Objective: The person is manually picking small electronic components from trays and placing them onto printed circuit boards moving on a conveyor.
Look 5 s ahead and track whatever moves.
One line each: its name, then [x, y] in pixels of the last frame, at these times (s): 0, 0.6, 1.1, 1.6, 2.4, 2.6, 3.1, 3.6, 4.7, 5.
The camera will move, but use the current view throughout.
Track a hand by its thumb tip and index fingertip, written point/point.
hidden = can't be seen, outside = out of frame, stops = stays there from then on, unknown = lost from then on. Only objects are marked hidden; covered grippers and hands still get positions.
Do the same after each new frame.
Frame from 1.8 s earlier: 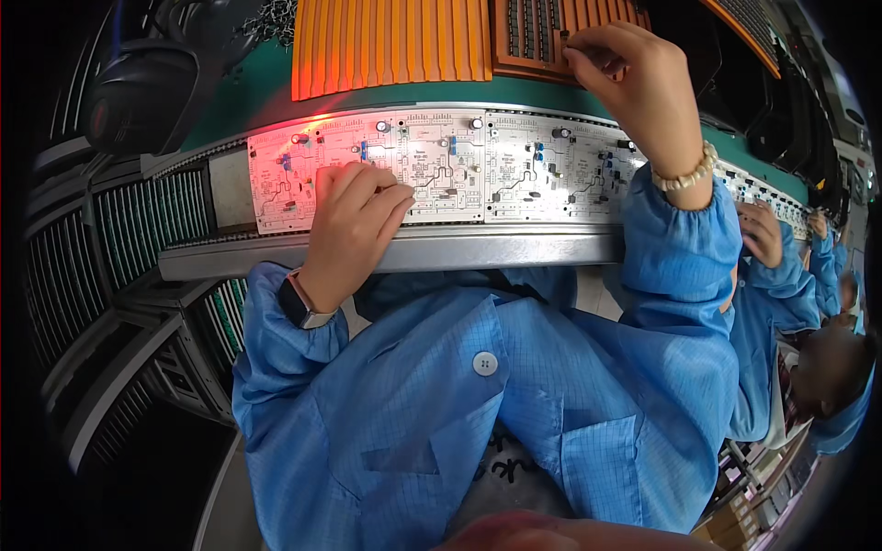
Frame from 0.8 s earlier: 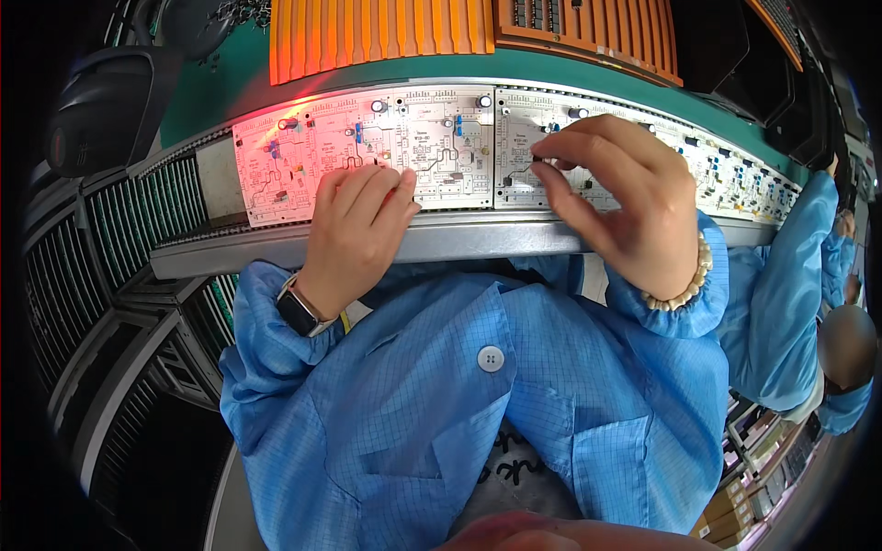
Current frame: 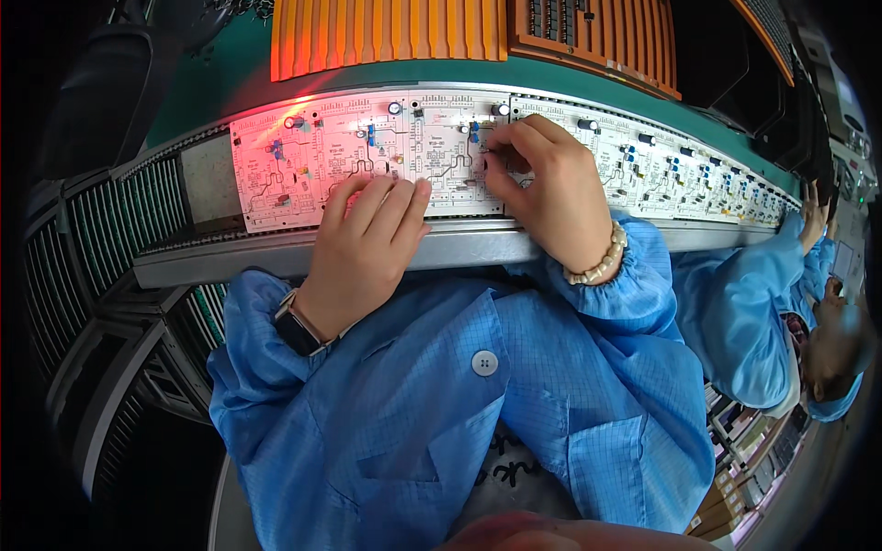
small black chip: hidden hidden hidden hidden hidden hidden hidden [555, 20] [437, 179] [430, 177]
left hand: [412, 231]/[427, 186] [418, 232]/[434, 187] [467, 174]/[478, 154] [481, 164]/[487, 150] [425, 127]/[450, 90] outside outside outside [337, 200]/[339, 182] [340, 208]/[338, 191]
right hand: [495, 165]/[495, 142] [496, 161]/[505, 152] [513, 194]/[513, 157] [515, 210]/[514, 168] [610, 192]/[623, 148] [687, 155]/[701, 113] [602, 53]/[601, 33] [572, 23]/[567, 11] [463, 187]/[448, 167] [447, 185]/[432, 168]

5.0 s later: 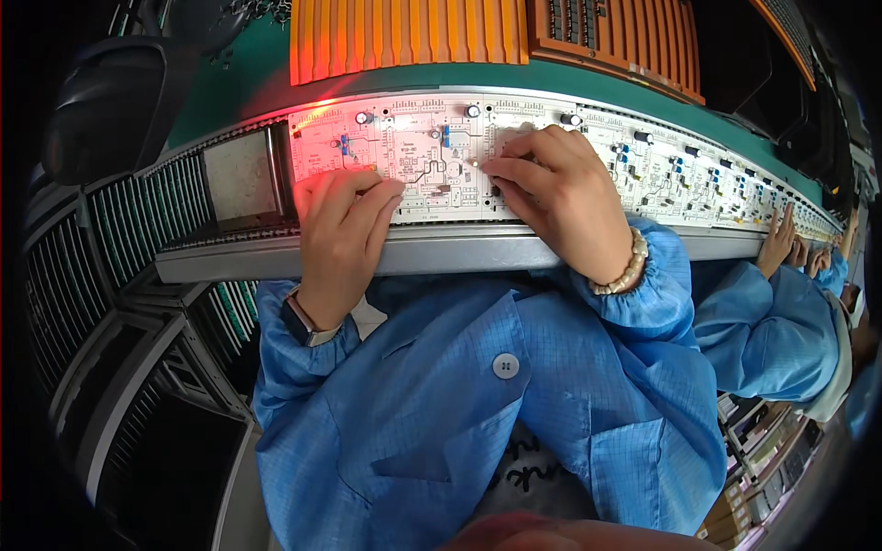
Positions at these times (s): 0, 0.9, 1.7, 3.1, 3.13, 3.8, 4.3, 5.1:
small black chip: [491, 176] [492, 176] [495, 171] [472, 156] [473, 155] [475, 154] stops
left hand: [393, 203]/[393, 186] [391, 207]/[398, 186] [392, 222]/[401, 187] [414, 251]/[430, 205] [413, 247]/[430, 205] [413, 238]/[434, 204] stops
right hand: [507, 185]/[494, 167] [511, 184]/[495, 164] [509, 185]/[500, 159] [487, 169]/[488, 146] [487, 169]/[488, 146] [493, 167]/[492, 147] [494, 169]/[488, 150] [496, 201]/[489, 158]

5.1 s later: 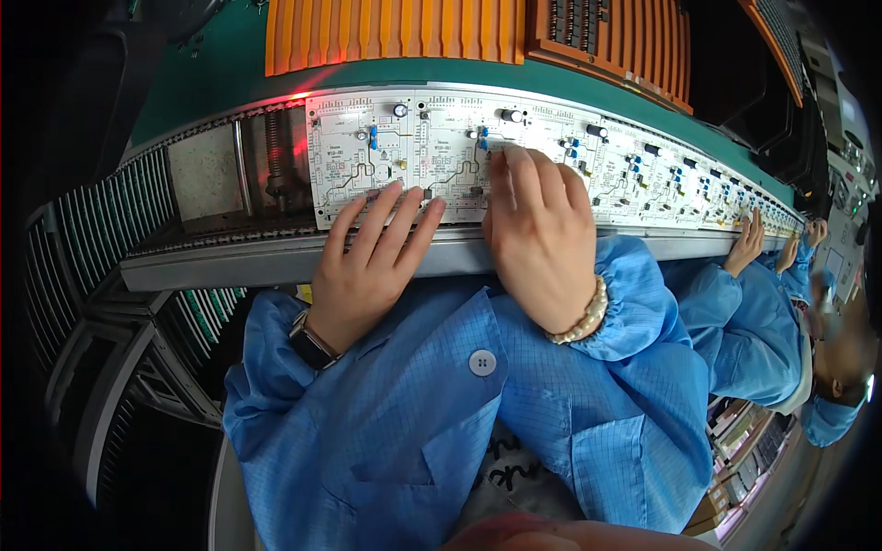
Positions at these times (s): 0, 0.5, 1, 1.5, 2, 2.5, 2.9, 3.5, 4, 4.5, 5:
left hand: [408, 243]/[432, 204] [228, 96]/[223, 85] [189, 61]/[184, 61] [185, 60]/[181, 57] [181, 63]/[178, 65] [180, 112]/[177, 99] [416, 162]/[419, 142] [442, 166]/[450, 144] [454, 162]/[459, 145] outside outside
right hand: [501, 203]/[496, 158] [741, 107]/[743, 95] [720, 69]/[718, 56] [667, 150]/[668, 127] [559, 159]/[582, 140] [592, 139]/[610, 140] [741, 98]/[745, 95] [590, 176]/[592, 159] [568, 184]/[561, 156] [608, 159]/[605, 137] [565, 30]/[560, 7]

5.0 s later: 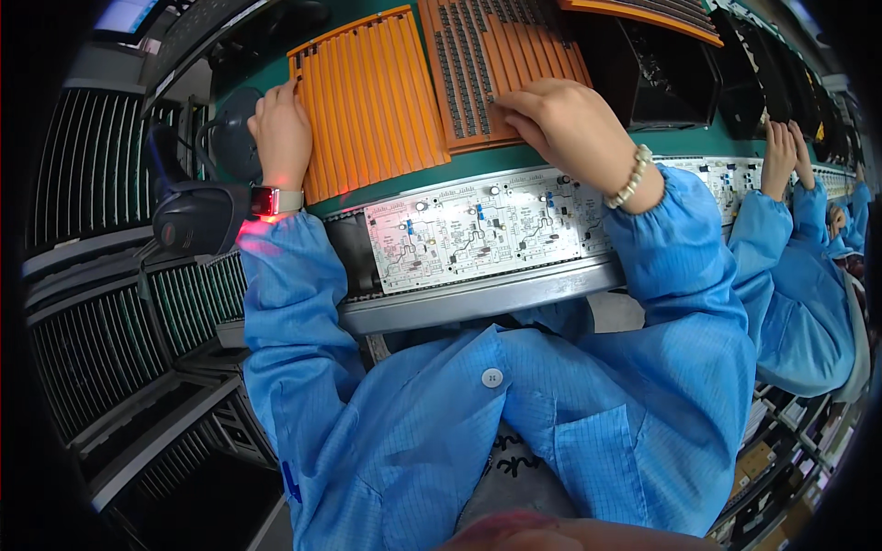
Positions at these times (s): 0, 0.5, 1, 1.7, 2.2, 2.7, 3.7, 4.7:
small square black component: hidden [305, 101] [365, 212] [357, 271] [381, 277] [393, 274] [392, 272] [409, 272]
small black chip: hidden [488, 102] [488, 110] [442, 236] [444, 238] [446, 238] hidden [452, 238]
left hand: [295, 101]/[293, 77] [301, 102]/[301, 90] [350, 211]/[357, 195] [359, 278]/[365, 265] [386, 283]/[383, 268] [398, 284]/[397, 275] [399, 283]/[399, 267] [404, 281]/[407, 267]
right hand: [514, 121]/[507, 105] [498, 115]/[496, 102] [496, 114]/[496, 102] [439, 246]/[439, 232] [444, 248]/[441, 232] [445, 246]/[445, 232] [461, 257]/[458, 246] [670, 92]/[668, 79]

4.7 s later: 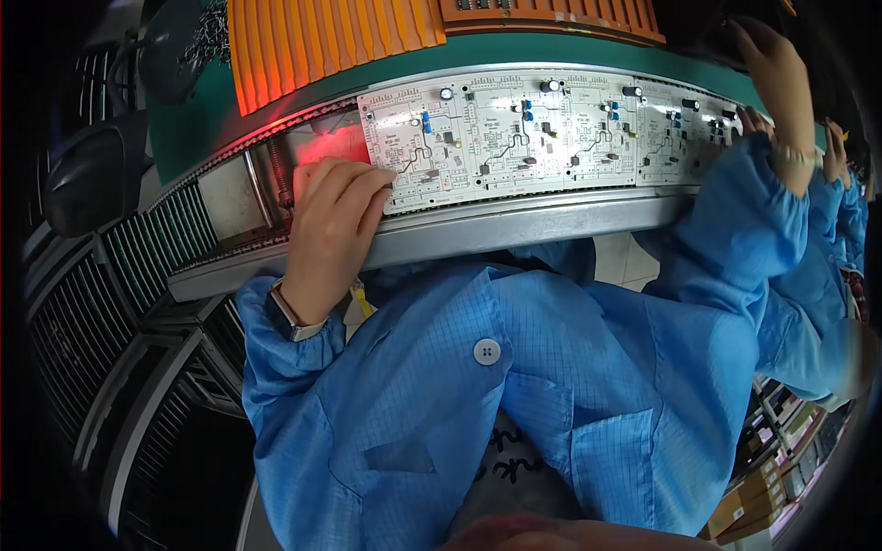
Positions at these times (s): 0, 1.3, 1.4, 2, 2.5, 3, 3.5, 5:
left hand: [381, 195]/[387, 177] [256, 299]/[244, 288] [263, 301]/[251, 291] [298, 302]/[289, 294] [317, 288]/[310, 280] [251, 299]/[252, 290] [224, 340]/[217, 337] [327, 385]/[330, 393]
right hand: [736, 29]/[733, 15] [433, 127]/[447, 112] [435, 124]/[449, 110] [446, 107]/[464, 101] [442, 104]/[463, 95] [377, 186]/[386, 179] [354, 202]/[351, 199] [314, 325]/[289, 316]

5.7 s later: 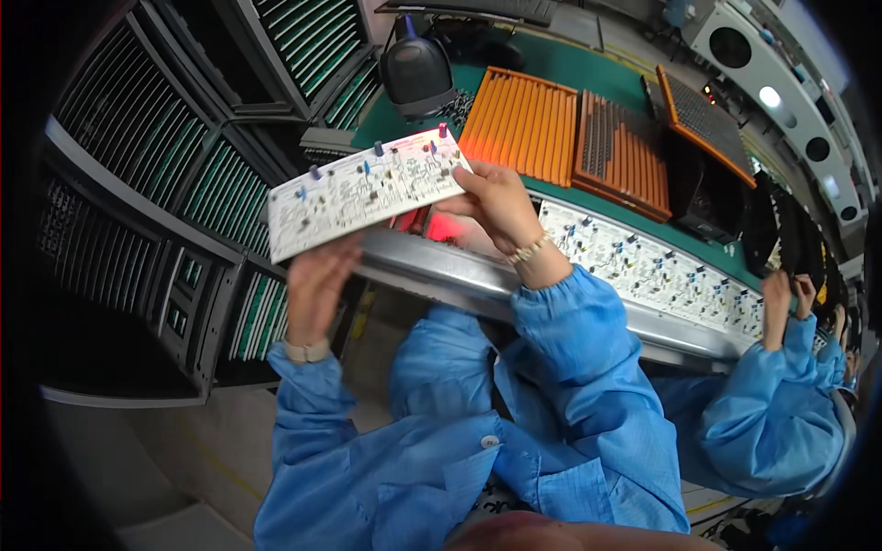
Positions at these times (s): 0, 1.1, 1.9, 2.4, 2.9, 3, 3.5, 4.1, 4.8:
white circuit board panel: [367, 190] [416, 133] [448, 125] [469, 125] [427, 206] [431, 208] [450, 212] [520, 207] [520, 207]
left hand: [333, 257]/[331, 221] [337, 167]/[349, 153] [369, 150]/[380, 140] [387, 149]/[400, 139] [346, 194]/[345, 197] [348, 198]/[346, 199] [370, 206]/[357, 212] [518, 127]/[516, 129] [517, 87]/[513, 87]
right hand: [453, 167]/[439, 167] [502, 119]/[491, 122] [539, 113]/[523, 116] [566, 115]/[551, 116] [489, 246]/[502, 255] [491, 246]/[506, 256] [509, 246]/[532, 253] [603, 259]/[614, 239] [646, 233]/[655, 217]

